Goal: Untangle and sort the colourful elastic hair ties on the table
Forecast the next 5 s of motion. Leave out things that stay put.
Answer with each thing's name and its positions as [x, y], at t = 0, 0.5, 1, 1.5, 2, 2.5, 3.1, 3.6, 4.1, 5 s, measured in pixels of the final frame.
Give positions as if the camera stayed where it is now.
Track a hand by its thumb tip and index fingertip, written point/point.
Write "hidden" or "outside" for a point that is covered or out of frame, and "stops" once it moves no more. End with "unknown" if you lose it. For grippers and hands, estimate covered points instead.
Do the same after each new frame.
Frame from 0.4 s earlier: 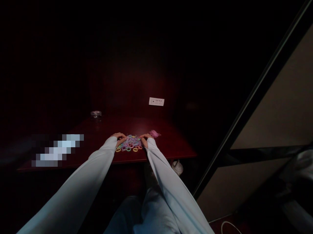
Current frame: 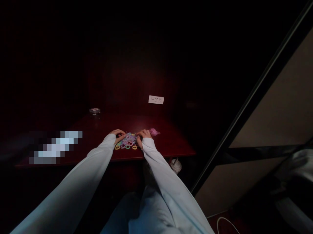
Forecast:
pile of colourful elastic hair ties: [128, 140] [127, 141] [127, 141] [129, 142] [132, 142] [132, 142] [130, 142] [130, 142] [131, 141] [137, 142]
left hand: [125, 136]/[124, 137] [125, 135]/[124, 137] [125, 137]/[124, 138] [121, 135]/[120, 136] [121, 140]/[120, 140] [122, 140]/[126, 136] [118, 133]/[118, 134] [115, 132]/[113, 139] [121, 135]/[118, 140] [133, 142]/[135, 140]
right hand: [137, 138]/[134, 137] [127, 142]/[131, 137] [136, 137]/[135, 136] [141, 132]/[139, 131] [145, 131]/[143, 132] [145, 132]/[142, 133] [146, 135]/[144, 136] [142, 135]/[145, 146] [147, 133]/[146, 138] [142, 129]/[139, 133]

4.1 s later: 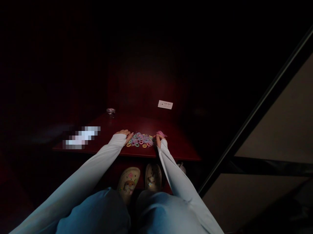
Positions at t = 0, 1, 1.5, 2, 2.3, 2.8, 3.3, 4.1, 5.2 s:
left hand: [132, 133]/[129, 137] [142, 141]/[144, 139] [138, 135]/[138, 134] [134, 133]/[137, 133] [140, 136]/[140, 135] [139, 135]/[139, 135] [137, 136]/[137, 136] stops
right hand: [155, 133]/[154, 138] [151, 130]/[148, 133] [153, 134]/[150, 135] unknown

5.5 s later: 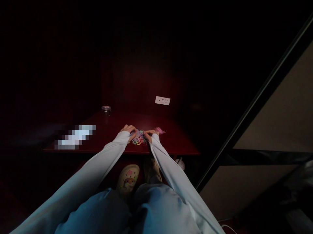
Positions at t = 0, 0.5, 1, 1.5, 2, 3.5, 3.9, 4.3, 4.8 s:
right hand: [144, 131]/[144, 133] [143, 131]/[142, 132] [147, 133]/[146, 135] [145, 132]/[142, 134] [140, 136]/[141, 136] [142, 134]/[142, 133] [141, 134]/[141, 132] [142, 132]/[142, 134] [144, 132]/[144, 133]

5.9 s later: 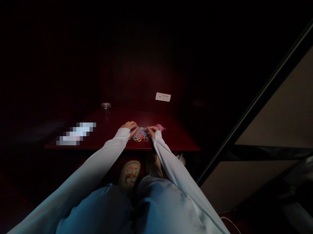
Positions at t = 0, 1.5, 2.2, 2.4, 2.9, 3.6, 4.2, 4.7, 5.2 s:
right hand: [148, 127]/[147, 129] [141, 130]/[143, 132] [143, 129]/[143, 129] [142, 129]/[142, 130] [143, 128]/[143, 129] [143, 130]/[143, 131] [144, 130]/[144, 129] [140, 130]/[141, 132] [144, 128]/[144, 130]

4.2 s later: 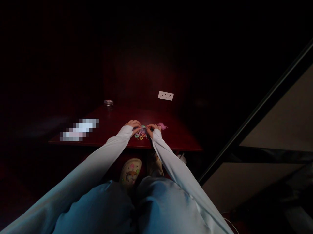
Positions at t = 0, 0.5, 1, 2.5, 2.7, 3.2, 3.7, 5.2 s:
left hand: [140, 128]/[140, 129] [140, 128]/[140, 129] [141, 130]/[141, 130] [136, 122]/[137, 125] [136, 122]/[137, 125] [136, 122]/[137, 124] [137, 123]/[138, 121] [135, 134]/[139, 130]
right hand: [146, 128]/[145, 127] [142, 128]/[143, 129] [146, 126]/[145, 128] [170, 127]/[168, 129] [165, 129]/[164, 132] [158, 129]/[159, 127] [148, 128]/[146, 126] [146, 134]/[142, 134]

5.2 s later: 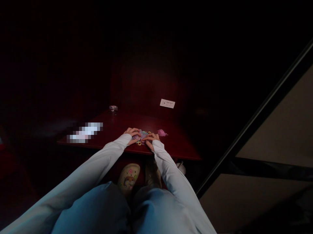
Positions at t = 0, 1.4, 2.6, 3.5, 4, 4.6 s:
left hand: [136, 139]/[140, 136] [136, 137]/[138, 131] [134, 135]/[137, 132] [135, 137]/[138, 133] [136, 137]/[138, 133] [141, 133]/[141, 132]
right hand: [146, 140]/[143, 140] [144, 143]/[141, 140] [146, 140]/[144, 137] [140, 134]/[140, 133] [143, 133]/[143, 134] [144, 130]/[144, 132]

